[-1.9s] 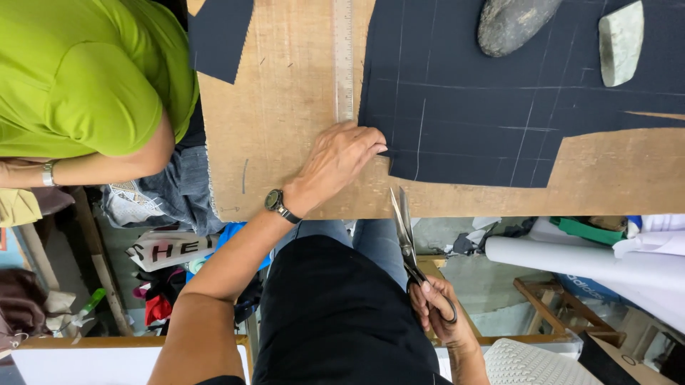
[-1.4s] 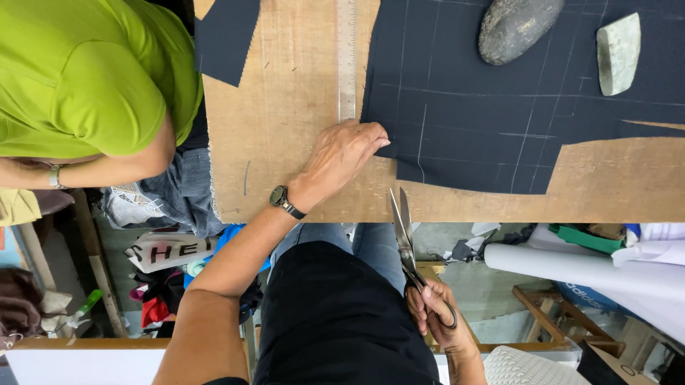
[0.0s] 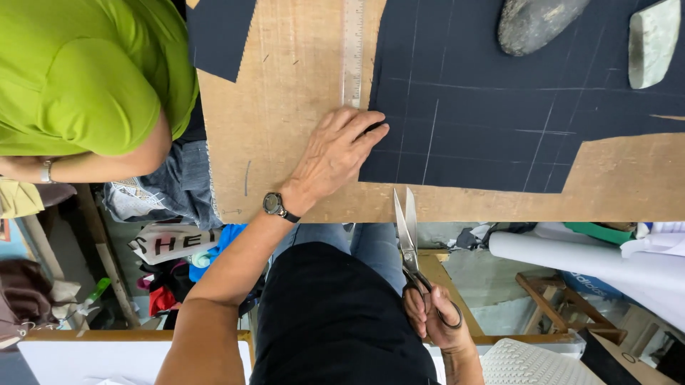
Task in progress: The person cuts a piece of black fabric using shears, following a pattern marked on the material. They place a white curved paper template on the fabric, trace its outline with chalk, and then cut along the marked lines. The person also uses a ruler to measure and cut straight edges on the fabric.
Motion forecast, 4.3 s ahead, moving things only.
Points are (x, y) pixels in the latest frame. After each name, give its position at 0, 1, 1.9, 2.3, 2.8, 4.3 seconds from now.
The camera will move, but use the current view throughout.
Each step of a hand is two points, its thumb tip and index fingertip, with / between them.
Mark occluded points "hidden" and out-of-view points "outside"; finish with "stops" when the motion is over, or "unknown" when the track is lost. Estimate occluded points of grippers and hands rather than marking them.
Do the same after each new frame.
metal tailor's shears with black handles: (410, 257) (396, 216) (398, 200) (397, 197) (401, 186) (405, 165)
left hand: (369, 134)/(385, 128) (366, 134)/(385, 127) (373, 133)/(385, 122) (373, 134)/(385, 121) (368, 134)/(386, 121) (385, 79)/(395, 43)
right hand: (434, 286)/(420, 310) (383, 245)/(387, 267) (385, 233)/(388, 253) (379, 232)/(396, 254) (387, 217)/(394, 241) (395, 197)/(401, 225)

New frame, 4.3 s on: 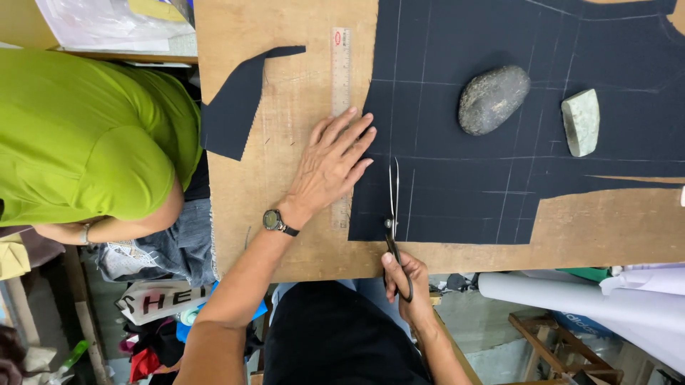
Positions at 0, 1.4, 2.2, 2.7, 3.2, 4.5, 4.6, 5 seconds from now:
metal tailor's shears with black handles: (391, 226) (390, 198) (391, 182) (393, 165) (393, 154) (396, 119) (396, 113) (397, 106)
right hand: (383, 255)/(390, 281) (377, 229)/(391, 251) (374, 214)/(398, 237) (380, 196)/(392, 222) (382, 183)/(393, 212) (385, 148)/(394, 181) (386, 141)/(395, 174) (386, 134)/(393, 167)

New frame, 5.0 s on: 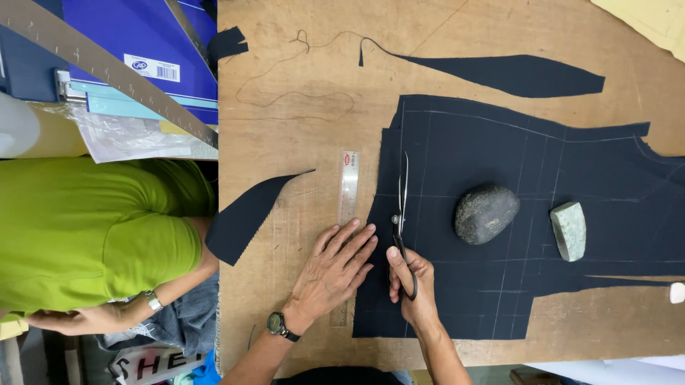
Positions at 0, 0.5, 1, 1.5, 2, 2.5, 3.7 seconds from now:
metal tailor's shears with black handles: (399, 222) (398, 219) (402, 204) (400, 202) (402, 189) (403, 186) (405, 172)
right hand: (389, 249)/(395, 279) (382, 249)/(398, 275) (392, 229)/(401, 261) (392, 227)/(400, 260) (390, 214)/(402, 247) (395, 209)/(403, 243) (395, 197)/(406, 231)

